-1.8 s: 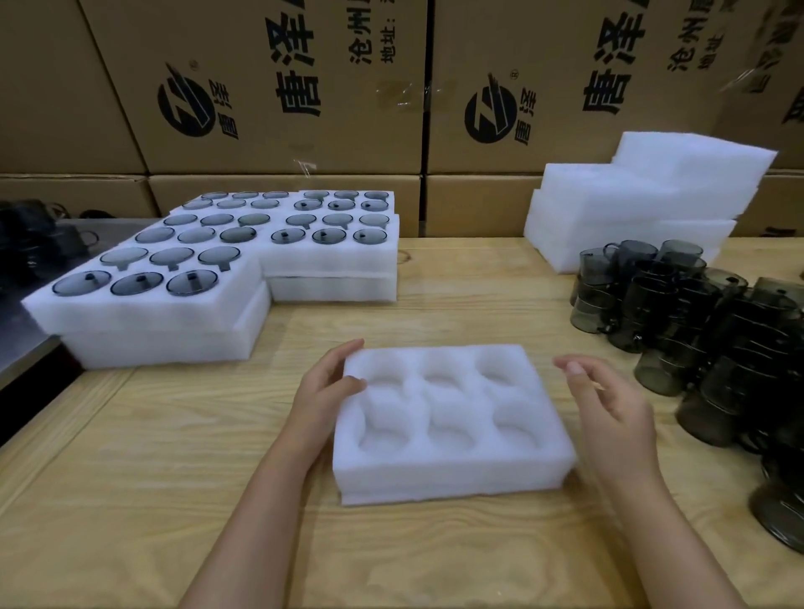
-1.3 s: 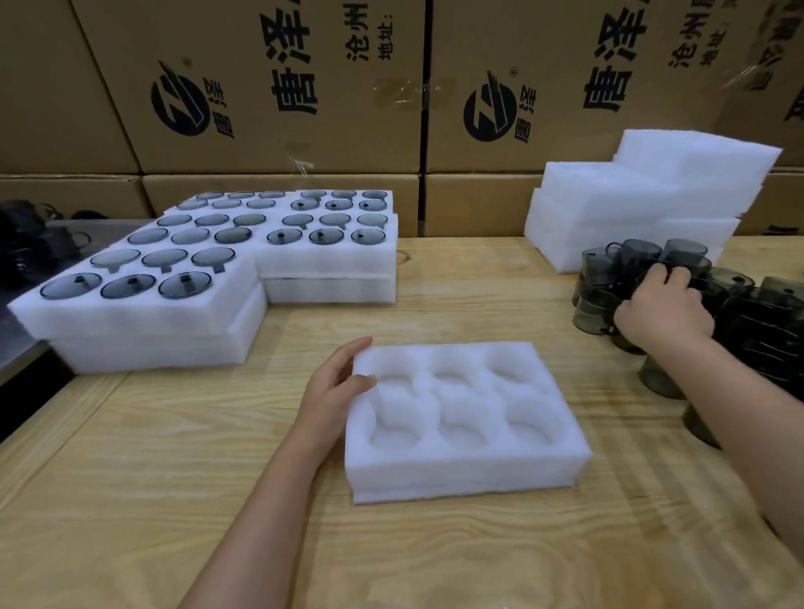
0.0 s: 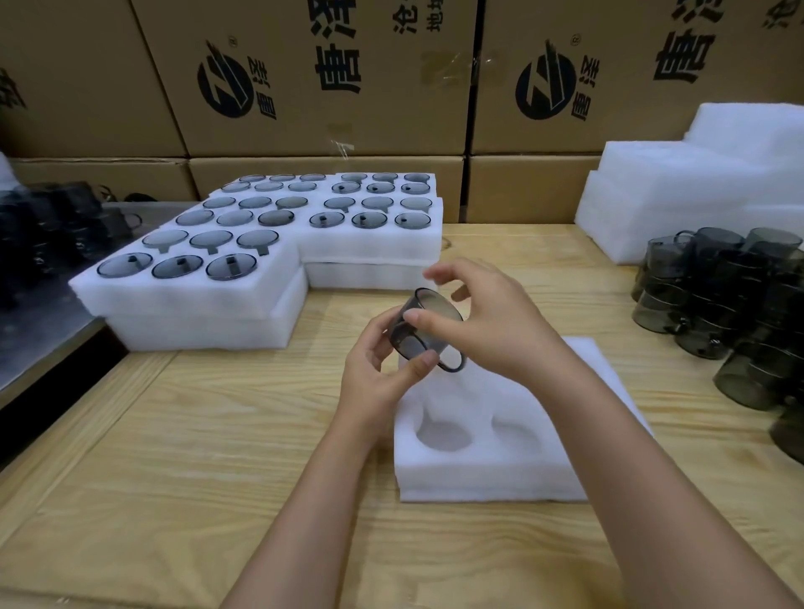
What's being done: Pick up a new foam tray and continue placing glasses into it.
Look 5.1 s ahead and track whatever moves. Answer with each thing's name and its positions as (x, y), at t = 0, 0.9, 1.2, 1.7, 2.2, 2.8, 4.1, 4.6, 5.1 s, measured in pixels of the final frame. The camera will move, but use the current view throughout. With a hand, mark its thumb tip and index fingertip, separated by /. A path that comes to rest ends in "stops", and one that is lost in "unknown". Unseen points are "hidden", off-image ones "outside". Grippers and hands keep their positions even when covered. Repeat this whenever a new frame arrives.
smoky glass cup with handle: (425, 326) (446, 349) (447, 371) (438, 363) (449, 357) stops
smoky glass cup with handle: (660, 308) (660, 308) (660, 308) (660, 308) (635, 319) (607, 331) (522, 351) stops
left hand: (438, 356)/(417, 313) (415, 335)/(429, 325) (404, 328)/(403, 290) (422, 334)/(404, 302) (414, 336)/(414, 314) (409, 336)/(403, 312) (520, 365)/(514, 300) (527, 351)/(538, 321) (435, 367)/(424, 326)
right hand: (407, 310)/(418, 274) (409, 356)/(412, 328) (394, 319)/(397, 291) (404, 317)/(397, 308) (643, 312)/(646, 309) (589, 323)/(605, 301) (496, 359)/(486, 320) (471, 374)/(466, 315) (474, 324)/(475, 340)

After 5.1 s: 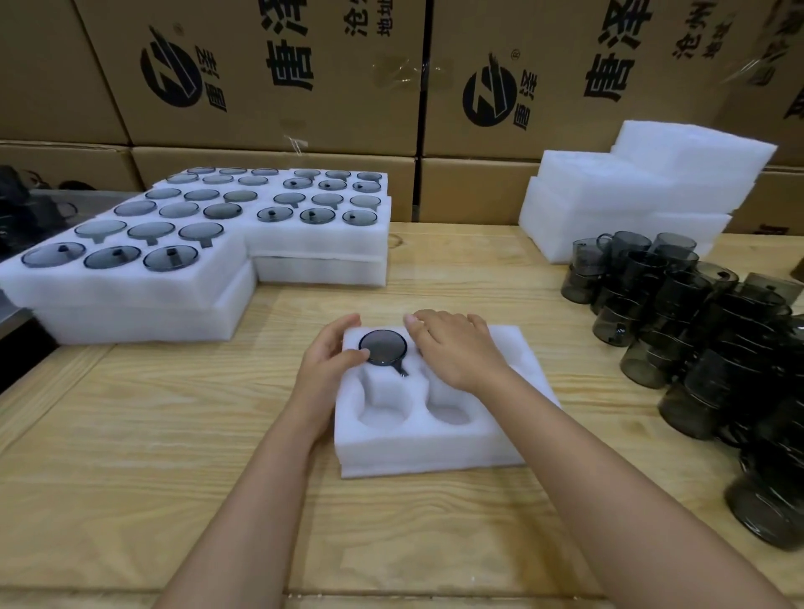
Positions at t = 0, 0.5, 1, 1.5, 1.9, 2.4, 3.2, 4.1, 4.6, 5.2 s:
smoky glass cup with handle: (617, 323) (583, 329) (551, 335) (488, 291) (470, 294) (508, 330) hidden (493, 343) stops
smoky glass cup with handle: (651, 358) (651, 358) (651, 358) (651, 358) (651, 358) (651, 358) (651, 358) (590, 360) (561, 361) (544, 317)
left hand: (373, 355)/(364, 317) (371, 351)/(362, 315) (370, 349)/(363, 314) (407, 335)/(388, 277) (492, 317)/(463, 262) (494, 344)/(495, 296) (492, 321)/(499, 306) (360, 362)/(354, 324) (360, 359)/(355, 323) (361, 345)/(351, 306)
right hand: (410, 314)/(414, 330) (590, 315)/(605, 315) (564, 336)/(573, 319) (493, 295)/(493, 299) (458, 299)/(465, 256) (490, 334)/(496, 297) (476, 346)/(470, 311) (617, 345)/(640, 347) (568, 349)/(574, 345) (538, 328)/(547, 328)

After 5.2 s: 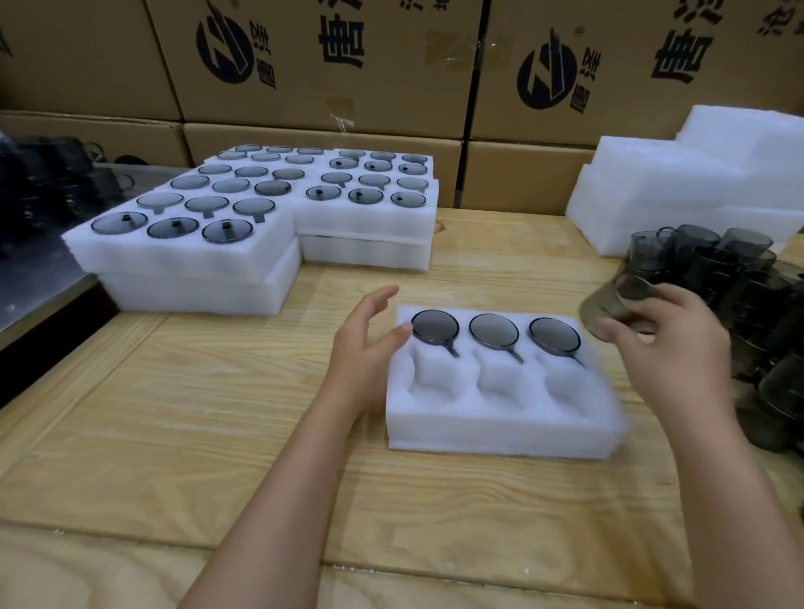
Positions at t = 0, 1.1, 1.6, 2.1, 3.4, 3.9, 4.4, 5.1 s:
white six-hole foam tray: (500, 380) (504, 383) (504, 383) (504, 380) (491, 372) (480, 348) stops
smoky glass cup with handle: (616, 309) (447, 352) (438, 372) (431, 373) (427, 340) stops
smoky glass cup with handle: (786, 383) (786, 383) (786, 383) (786, 383) (749, 348) (539, 335) (519, 351) (508, 362)
left hand: (413, 328)/(403, 288) (398, 314)/(398, 271) (414, 353)/(429, 306) (419, 361)/(428, 295) (417, 352)/(421, 305) (505, 381)/(489, 309) (485, 362)/(499, 314) (461, 347)/(482, 323)
right hand: (600, 321)/(608, 322) (435, 373)/(438, 311) (416, 360)/(413, 326) (412, 372)/(419, 316) (765, 360)/(771, 324) (548, 354)/(538, 334) (510, 376)/(507, 308) (477, 381)/(500, 325)

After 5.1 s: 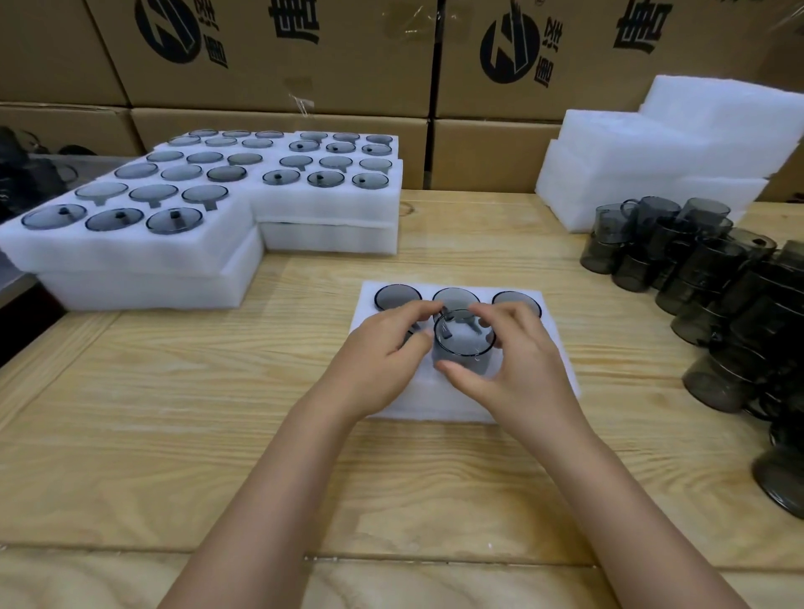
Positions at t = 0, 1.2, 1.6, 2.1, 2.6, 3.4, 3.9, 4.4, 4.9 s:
smoky glass cup with handle: (462, 340) (461, 341) (453, 320) stops
smoky glass cup with handle: (719, 380) (719, 380) (681, 369) (640, 357) (598, 350) (524, 317) (537, 324) (515, 317) (515, 322)
left hand: (421, 329)/(444, 304) (466, 344)/(460, 295) (452, 328)/(433, 324) (454, 330)/(436, 325) (452, 333)/(438, 321) (509, 344)/(481, 303) (492, 346)/(481, 300) (498, 352)/(489, 308) (510, 358)/(497, 326)
right hand: (439, 362)/(462, 305) (466, 287)/(449, 281) (678, 334)/(701, 323) (630, 339)/(623, 334) (591, 359)/(592, 312) (543, 325)/(552, 304) (508, 334)/(553, 285) (479, 321)/(524, 286) (490, 338)/(514, 293)

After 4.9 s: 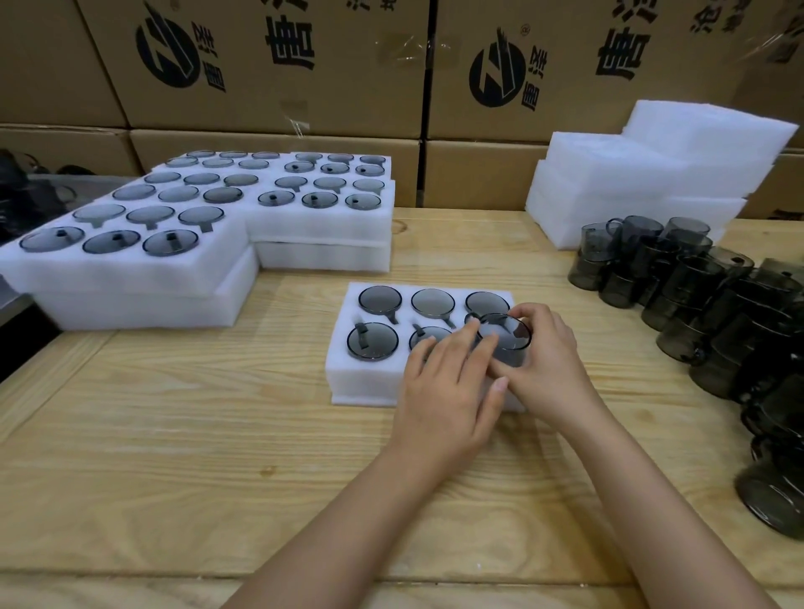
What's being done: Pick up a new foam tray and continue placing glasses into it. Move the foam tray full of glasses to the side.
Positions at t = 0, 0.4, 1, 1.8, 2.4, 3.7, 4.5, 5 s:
white six-hole foam tray: (433, 345) (433, 345) (433, 345) (352, 312) (310, 285) stops
white six-hole foam tray: (613, 162) (613, 162) (613, 162) (613, 162) (613, 162) (626, 140) (489, 216) (495, 339)
smoky glass cup with handle: (502, 340) hidden hidden (365, 285) stops
left hand: (498, 376)/(485, 344) (531, 314)/(512, 277) (463, 384)/(450, 347) (359, 350)/(293, 313) (317, 327)/(245, 294) (347, 328)/(325, 281) (357, 305)/(334, 255) (384, 324)/(384, 284)
right hand: (478, 355)/(502, 312) (459, 315)/(464, 280) (461, 311)/(466, 283) (388, 348)/(430, 288) (342, 313)/(375, 269) (579, 186)/(595, 174) (559, 272)/(556, 234) (592, 359)/(576, 370)

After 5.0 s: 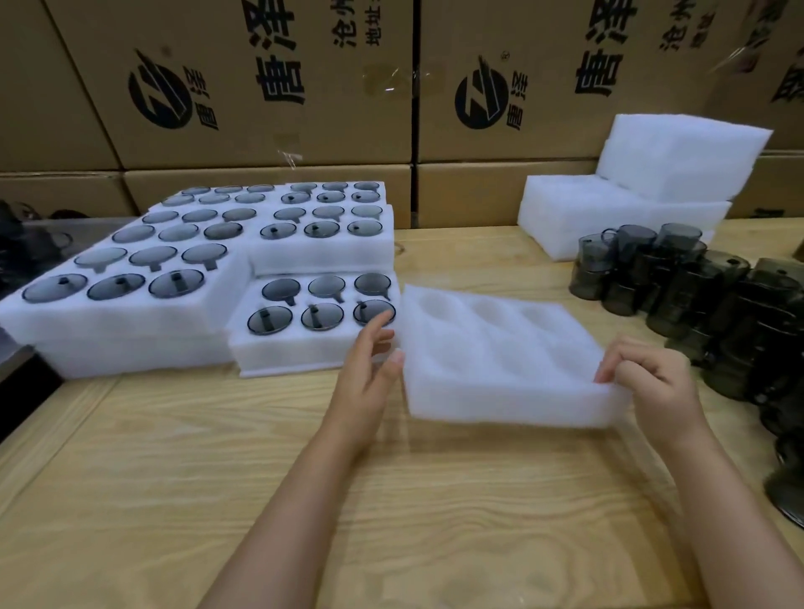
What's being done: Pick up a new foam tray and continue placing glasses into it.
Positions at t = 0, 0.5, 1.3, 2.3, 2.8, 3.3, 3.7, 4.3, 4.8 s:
white six-hole foam tray: (509, 358) (515, 390) (517, 382) (522, 379) (522, 379) (522, 379) (534, 395) (531, 387) (529, 385)
smoky glass cup with handle: (595, 252) (595, 252) (570, 242) (414, 324) (430, 318) (440, 329) (447, 343) (440, 345) (439, 348)
left hand: (400, 352)/(395, 311) (418, 359)/(417, 342) (409, 347)/(416, 334) (442, 358)/(394, 320) (427, 342)/(407, 296) (438, 358)/(411, 306) (435, 359)/(434, 314) (432, 360)/(430, 319) (430, 357)/(427, 323)
right hand: (610, 372)/(595, 384) (596, 305)/(579, 298) (589, 239)/(591, 246) (413, 316)/(429, 295) (455, 303)/(440, 286) (433, 325)/(447, 293) (432, 340)/(452, 307) (419, 322)/(433, 299) (424, 317)/(431, 305)

